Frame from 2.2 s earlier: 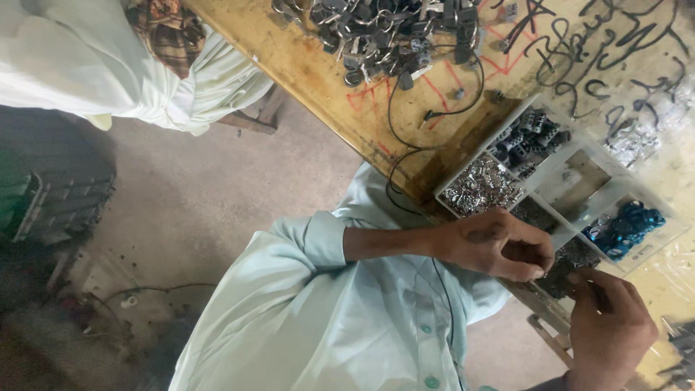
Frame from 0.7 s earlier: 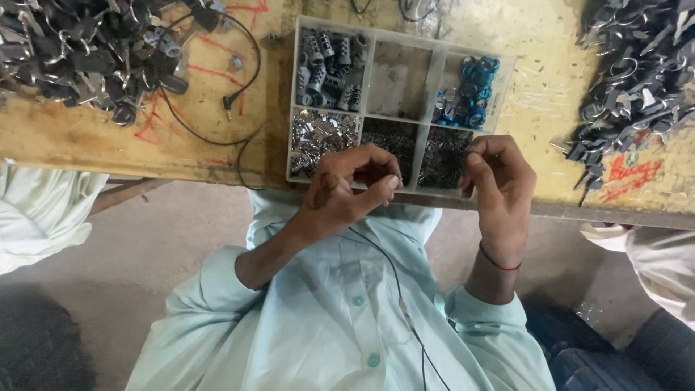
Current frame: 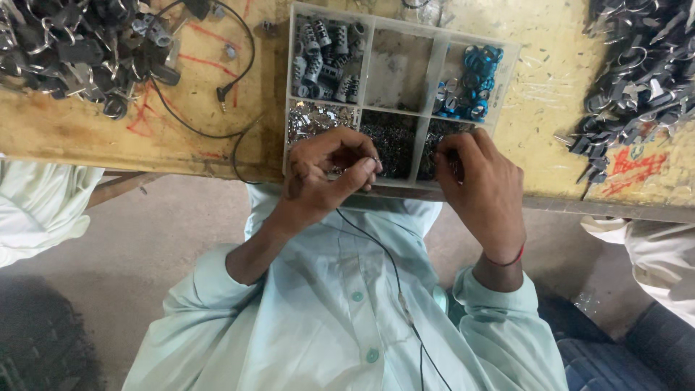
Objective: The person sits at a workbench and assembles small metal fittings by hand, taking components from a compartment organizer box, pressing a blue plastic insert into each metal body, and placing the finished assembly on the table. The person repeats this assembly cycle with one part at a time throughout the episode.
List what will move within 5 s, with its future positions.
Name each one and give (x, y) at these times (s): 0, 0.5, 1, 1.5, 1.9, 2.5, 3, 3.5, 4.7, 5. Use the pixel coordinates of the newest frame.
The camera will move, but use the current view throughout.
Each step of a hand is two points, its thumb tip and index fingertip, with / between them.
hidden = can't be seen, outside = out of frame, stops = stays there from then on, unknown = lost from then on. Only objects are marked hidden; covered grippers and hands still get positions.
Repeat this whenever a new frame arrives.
tiny silver metal fitting: (378, 163) (377, 163) (373, 160) (381, 160) (383, 161) (385, 161) (386, 163) (402, 173) (405, 184) (404, 181)
left hand: (368, 164)/(371, 157) (366, 163)/(369, 156) (365, 159)/(367, 152) (373, 161)/(376, 153) (376, 161)/(379, 154) (377, 164)/(380, 154) (379, 165)/(381, 157) (393, 179)/(397, 168) (393, 187)/(396, 175) (391, 183)/(395, 173)
right hand: (432, 161)/(439, 153) (456, 156)/(457, 147) (390, 168)/(394, 160) (387, 169)/(394, 157) (403, 168)/(414, 151) (393, 170)/(402, 152) (419, 166)/(422, 142) (410, 189)/(430, 158) (414, 188)/(440, 183) (413, 188)/(439, 182)

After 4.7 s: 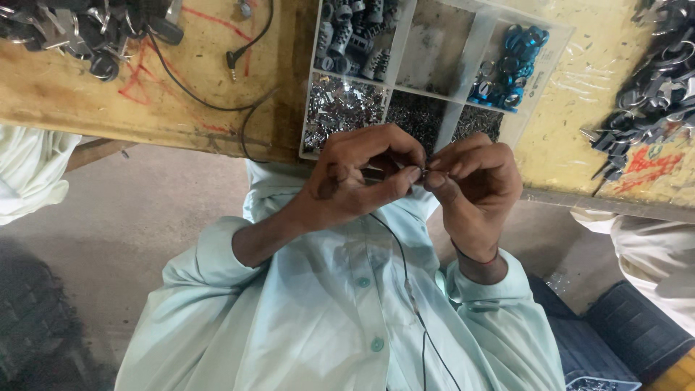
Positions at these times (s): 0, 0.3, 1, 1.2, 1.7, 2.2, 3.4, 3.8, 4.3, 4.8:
grey slotted lock cylinder: hidden hidden hidden hidden hidden hidden hidden (409, 96) (417, 163) (413, 169)
tiny silver metal fitting: (422, 172) (422, 168) (423, 167) (431, 165) (457, 138) (435, 167) (405, 166) (404, 149) hidden hidden
left hand: (412, 175)/(415, 161) (410, 171)/(414, 160) (410, 170)/(415, 158) (420, 170)/(421, 155) (444, 157)/(449, 133) (422, 180)/(424, 166) (395, 166)/(403, 165) (393, 152)/(401, 147) (401, 168)/(395, 165) (407, 174)/(395, 171)
right hand: (430, 175)/(459, 172) (428, 175)/(458, 171) (429, 174)/(454, 175) (437, 171)/(457, 172) (464, 144)/(494, 141) (443, 172)/(469, 170) (411, 83)/(416, 68) (428, 113)/(406, 84) (415, 166)/(417, 142) (437, 171)/(427, 157)

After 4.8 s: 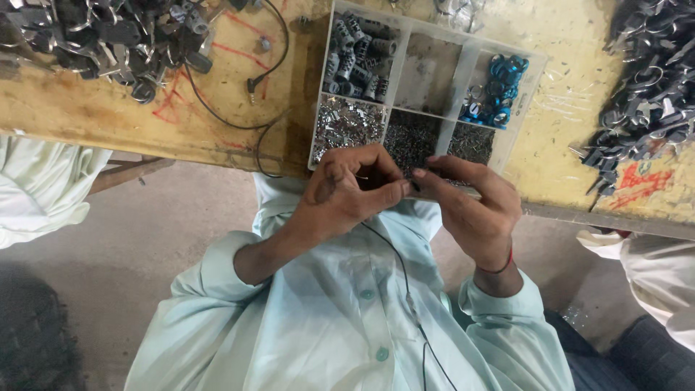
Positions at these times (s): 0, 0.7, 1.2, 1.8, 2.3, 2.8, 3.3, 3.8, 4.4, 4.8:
grey slotted lock cylinder: (414, 185) hidden hidden hidden hidden (403, 154) (404, 160) (407, 161) (458, 156) (487, 153)
blue round cap: hidden hidden (442, 163) (417, 173) (413, 165) (409, 154) (409, 161) (412, 160) (466, 156) (497, 154)
black-headed keys on a ring: hidden hidden hidden hidden hidden hidden (553, 109) (547, 139) (446, 181) (571, 131)
left hand: (407, 189)/(397, 187) (411, 185)/(418, 173) (401, 189)/(418, 178) (392, 196)/(405, 182) (387, 181)/(406, 162) (394, 161)/(404, 143) (392, 166)/(407, 149) (402, 166)/(414, 148) (416, 193)/(439, 179) (392, 156)/(394, 126)
right hand: (436, 186)/(426, 172) (483, 59)/(482, 58) (453, 159)/(445, 146) (423, 176)/(431, 158) (413, 181)/(420, 146) (569, 33)/(578, 12) (535, 107)/(549, 102) (545, 141)/(555, 134) (451, 197)/(448, 150) (545, 141)/(566, 114)

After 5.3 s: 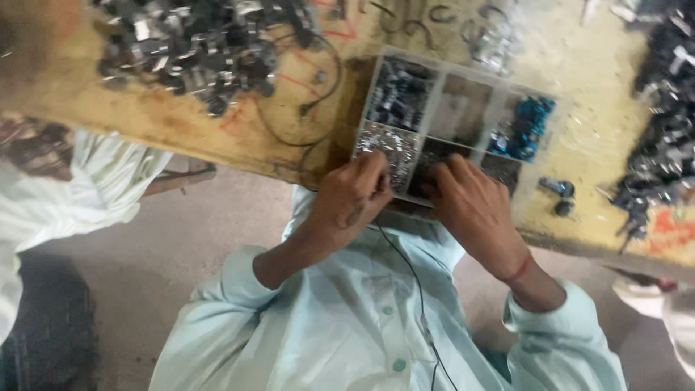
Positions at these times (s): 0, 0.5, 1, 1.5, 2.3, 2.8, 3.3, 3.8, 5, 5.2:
grey slotted lock cylinder: hidden hidden hidden hidden hidden hidden hidden (396, 84) (436, 211) (436, 211)
tiny silver metal fitting: hidden hidden hidden (445, 199) (450, 217) (453, 222) (435, 223) (433, 221) hidden hidden
left hand: (388, 183)/(381, 172) (425, 196)/(434, 185) (434, 204)/(447, 190) (438, 205)/(442, 195) (442, 215)/(445, 208) (443, 222)/(448, 216) (426, 226)/(431, 223) (425, 222)/(430, 218) (426, 216)/(416, 214) (427, 215)/(417, 213)
right hand: (434, 190)/(441, 182) (453, 193)/(436, 189) (453, 195)/(433, 196) (459, 190)/(462, 172) (467, 211)/(471, 207) (460, 227)/(460, 221) (452, 173)/(455, 154) (396, 98)/(406, 83) (447, 208)/(444, 194) (447, 213)/(441, 198)

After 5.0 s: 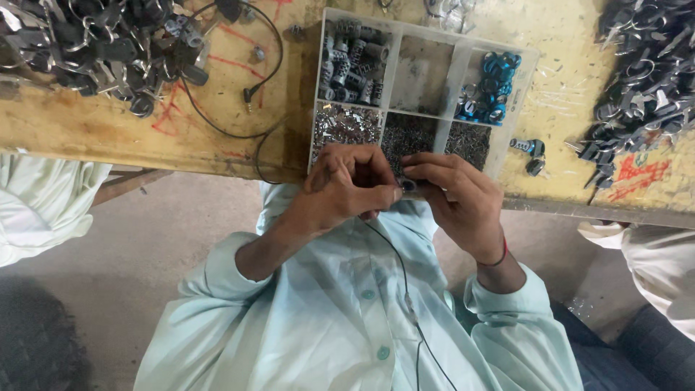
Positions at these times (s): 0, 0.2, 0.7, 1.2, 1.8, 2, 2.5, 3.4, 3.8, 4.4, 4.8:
grey slotted lock cylinder: (522, 144) (522, 144) (522, 144) (522, 144) (522, 144) (522, 144) (432, 138) hidden hidden hidden hidden
grey slotted lock cylinder: (408, 186) (408, 186) (423, 182) (415, 186) (407, 190) (401, 181) (420, 186) hidden hidden hidden hidden
blue round cap: (534, 148) (534, 148) (534, 148) (534, 148) (534, 148) (534, 148) (445, 145) hidden hidden hidden hidden
blue round cap: hidden hidden hidden (472, 101) (427, 158) (410, 180) hidden hidden hidden hidden hidden
black-headed keys on a ring: (536, 163) (536, 163) (536, 163) (536, 163) (536, 163) (536, 163) (457, 174) hidden hidden hidden hidden
left hand: (399, 193)/(388, 191) (399, 192)/(389, 191) (405, 189)/(404, 172) (407, 188)/(413, 176) (409, 201)/(420, 176) (409, 191)/(415, 168) (402, 194)/(418, 173) (351, 166)/(351, 155) (346, 154)/(351, 139) (406, 184)/(409, 170) (408, 175)/(408, 164)
right hand: (419, 181)/(414, 168) (419, 185)/(411, 172) (408, 183)/(413, 163) (481, 107)/(476, 97) (415, 188)/(423, 168) (524, 182)/(542, 168) (438, 181)/(481, 181) (412, 167)/(416, 148) (422, 158)/(422, 148) (426, 173)/(424, 169) (424, 171)/(422, 167)

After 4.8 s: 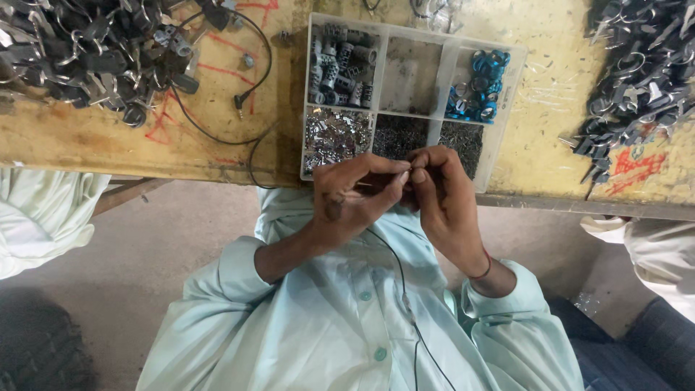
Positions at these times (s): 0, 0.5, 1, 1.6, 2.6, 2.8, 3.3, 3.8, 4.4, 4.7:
tiny silver metal fitting: (409, 172) (390, 162) (388, 171) (382, 180) (377, 181) (377, 181) (379, 185) (402, 183) (412, 187) (402, 194)
left hand: (402, 176)/(402, 165) (385, 165)/(382, 156) (382, 174)/(384, 164) (374, 181)/(379, 176) (375, 182)/(376, 174) (374, 180)/(374, 174) (375, 184)/(375, 177) (390, 179)/(396, 173) (399, 190)/(405, 179) (397, 193)/(403, 185)
right hand: (419, 171)/(417, 167) (412, 160)/(414, 156) (399, 163)/(399, 164) (388, 178)/(399, 165) (417, 175)/(426, 164) (438, 170)/(452, 166) (447, 163)/(451, 154) (408, 192)/(417, 180) (417, 189)/(424, 182) (408, 193)/(411, 185)

